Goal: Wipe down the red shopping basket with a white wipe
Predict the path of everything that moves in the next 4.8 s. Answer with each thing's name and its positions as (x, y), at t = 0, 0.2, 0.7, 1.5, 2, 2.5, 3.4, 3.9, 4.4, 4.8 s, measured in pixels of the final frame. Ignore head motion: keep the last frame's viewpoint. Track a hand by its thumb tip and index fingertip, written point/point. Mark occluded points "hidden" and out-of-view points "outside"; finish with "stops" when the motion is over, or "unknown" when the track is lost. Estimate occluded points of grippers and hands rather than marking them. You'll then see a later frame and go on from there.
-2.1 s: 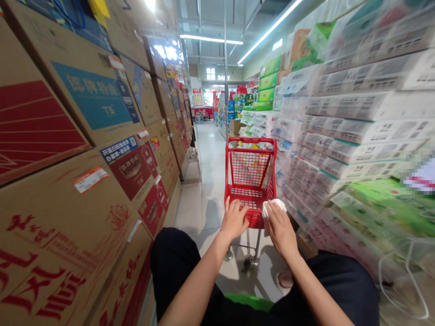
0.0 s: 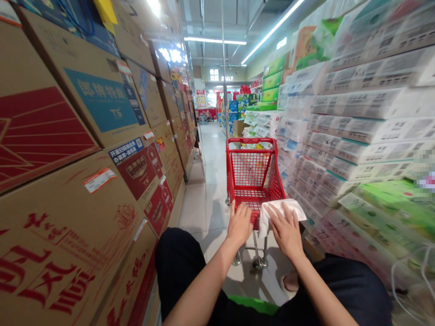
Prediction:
red shopping basket cart: (254, 183) (254, 182) (254, 183) (255, 183) (255, 184) (255, 185) (247, 182) stops
white wipe: (281, 215) (281, 214) (284, 214) (276, 215) (277, 215) (292, 215) (271, 213) (278, 213) (281, 212) (286, 210)
left hand: (250, 222)/(254, 214) (252, 223)/(256, 214) (252, 223)/(256, 215) (254, 225)/(258, 212) (257, 225)/(259, 210) (259, 228)/(261, 213) (254, 219)/(258, 205) (261, 222)/(264, 205) (263, 221)/(267, 205) (269, 223)/(270, 205)
right hand: (272, 222)/(266, 207) (270, 223)/(265, 208) (279, 224)/(274, 208) (270, 229)/(261, 211) (271, 228)/(263, 210) (292, 229)/(283, 207) (267, 230)/(256, 213) (273, 225)/(265, 209) (277, 224)/(270, 207) (286, 219)/(279, 204)

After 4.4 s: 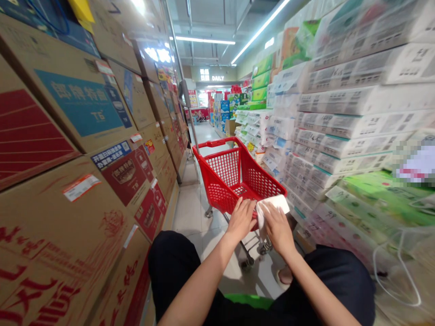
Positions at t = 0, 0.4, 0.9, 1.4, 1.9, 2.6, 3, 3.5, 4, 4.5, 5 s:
red shopping basket cart: (235, 181) (236, 182) (234, 185) (233, 183) (233, 185) (234, 185) (236, 186) (240, 185) (241, 186) stops
white wipe: (272, 208) (277, 206) (277, 210) (277, 206) (282, 206) (277, 199) (281, 208) (280, 212) (268, 209) (274, 208) (280, 208)
left hand: (255, 219)/(258, 203) (261, 220)/(262, 202) (262, 217)/(262, 203) (259, 206)/(260, 199) (264, 208)/(265, 200) (259, 210)/(260, 193) (257, 212)/(260, 196) (257, 214)/(262, 197) (255, 214)/(261, 196) (258, 214)/(264, 196) (261, 213)/(266, 194)
right hand: (269, 220)/(261, 204) (277, 215)/(270, 200) (277, 219)/(271, 204) (269, 219)/(263, 204) (269, 217)/(269, 201) (264, 210)/(263, 195) (281, 218)/(283, 202) (284, 218)/(280, 201) (269, 217)/(269, 200) (265, 218)/(267, 200) (267, 222)/(272, 204)

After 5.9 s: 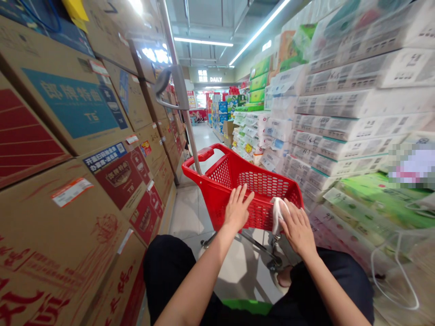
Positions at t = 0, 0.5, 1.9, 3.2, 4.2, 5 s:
white wipe: (279, 213) (271, 205) (292, 211) (288, 209) (276, 211) (281, 210)
left hand: (248, 210)/(256, 193) (252, 209)/(257, 192) (255, 211)/(260, 192) (260, 212)/(263, 194) (255, 212)/(258, 192) (255, 212)/(259, 194)
right hand: (281, 219)/(281, 203) (263, 217)/(264, 200) (285, 219)/(290, 202) (277, 216)/(281, 200) (270, 220)/(272, 202) (276, 218)/(278, 200)

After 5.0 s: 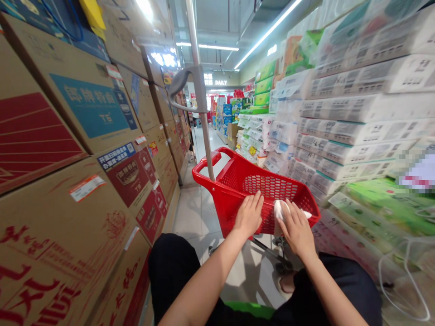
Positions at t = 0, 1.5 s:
right hand: (281, 221)/(282, 203) (274, 214)/(277, 198)

